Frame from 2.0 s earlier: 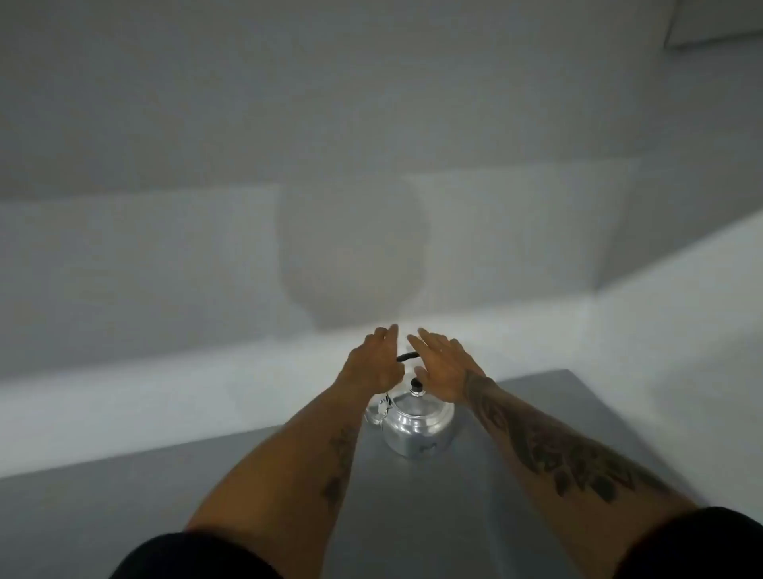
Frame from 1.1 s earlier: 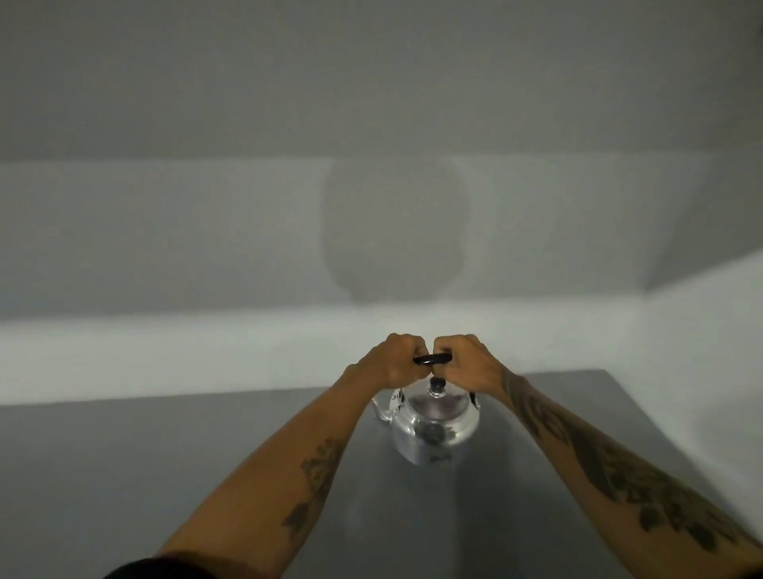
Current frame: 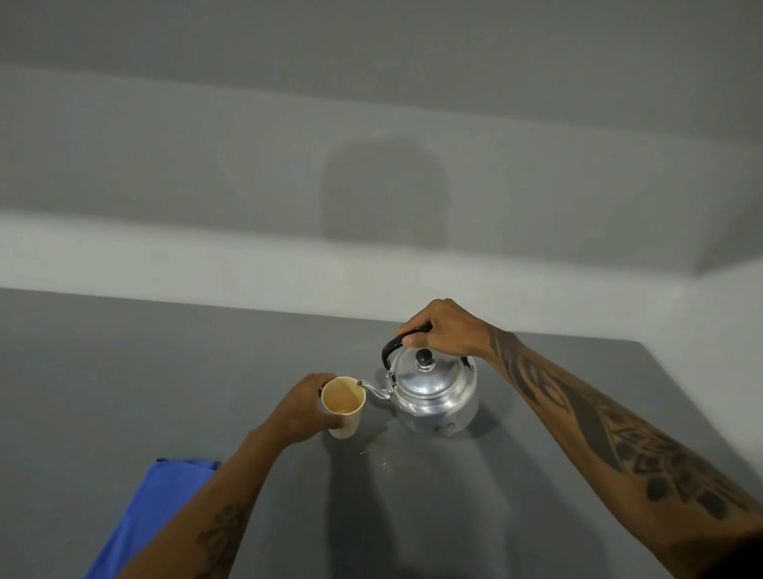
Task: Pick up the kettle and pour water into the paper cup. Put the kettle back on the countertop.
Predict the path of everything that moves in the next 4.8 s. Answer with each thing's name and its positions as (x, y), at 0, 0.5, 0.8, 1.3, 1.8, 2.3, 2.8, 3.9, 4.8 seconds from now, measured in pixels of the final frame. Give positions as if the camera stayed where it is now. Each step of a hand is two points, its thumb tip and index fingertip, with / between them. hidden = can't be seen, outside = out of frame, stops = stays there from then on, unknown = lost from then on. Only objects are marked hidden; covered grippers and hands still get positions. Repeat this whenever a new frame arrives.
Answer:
silver kettle with black handle: (433, 389) (437, 389) (440, 385) (444, 384) (451, 381) (456, 381) (458, 381) (444, 393) (510, 357)
left hand: (351, 424)/(347, 387) (353, 425)/(345, 391) (353, 421)/(345, 387) (351, 423)/(344, 386) (350, 423)/(343, 384) (350, 424)/(342, 384) (349, 425)/(342, 387) (389, 358)/(383, 312) (515, 313)/(514, 306)
right hand: (406, 340)/(396, 336) (397, 339)/(389, 336) (397, 336)/(391, 333) (400, 334)/(394, 332) (402, 331)/(396, 329) (404, 330)/(399, 328) (406, 328)/(400, 325) (435, 336)/(438, 334) (526, 315)/(525, 308)

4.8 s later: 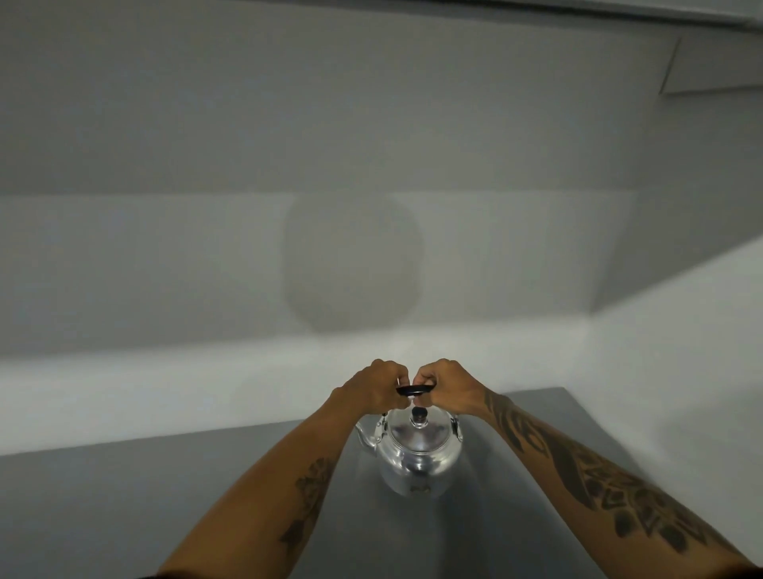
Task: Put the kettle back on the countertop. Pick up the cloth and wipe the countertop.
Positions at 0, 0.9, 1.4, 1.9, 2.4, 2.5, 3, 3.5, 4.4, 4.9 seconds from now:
silver kettle with black handle: (418, 451) (420, 423) stops
left hand: (407, 405)/(404, 395) (413, 378)/(411, 372) (378, 391)/(369, 357) outside/(59, 577) outside outside outside outside outside outside
right hand: (419, 405)/(416, 398) (423, 380)/(419, 373) (404, 379)/(400, 349) (106, 562)/(116, 497) outside outside outside outside outside outside

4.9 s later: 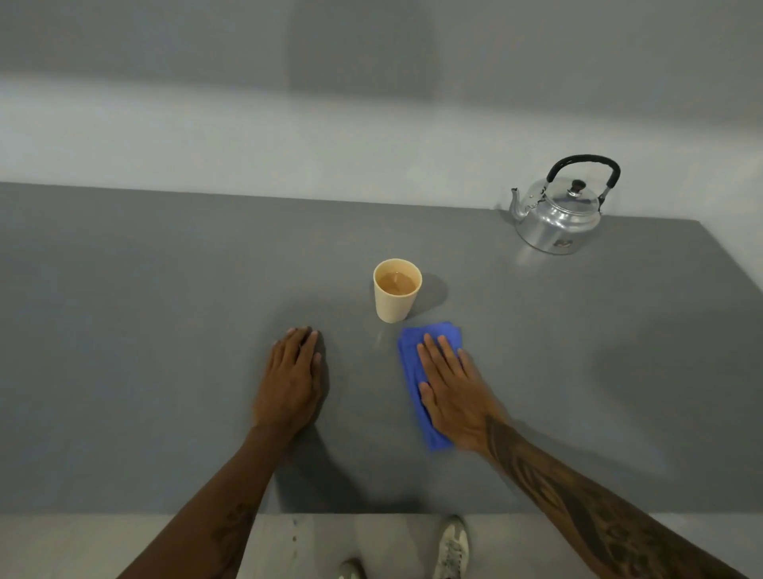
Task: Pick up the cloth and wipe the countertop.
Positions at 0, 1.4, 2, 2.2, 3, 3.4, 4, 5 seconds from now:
blue folded cloth: (433, 383) (458, 392) (503, 370) (498, 324) (523, 325) (523, 322) (527, 321) (328, 327)
left hand: (315, 356)/(311, 336) (316, 357)/(310, 333) (318, 355)/(310, 334) (321, 352)/(312, 336) (514, 336)/(494, 314) (510, 333)/(491, 310) (512, 328)/(471, 298) (331, 363)/(311, 353)
right hand: (427, 377)/(429, 349) (449, 389)/(455, 359) (491, 361)/(496, 346) (488, 315)/(493, 314) (494, 298)/(494, 274) (493, 294)/(488, 272) (497, 294)/(500, 287) (341, 246)/(319, 239)

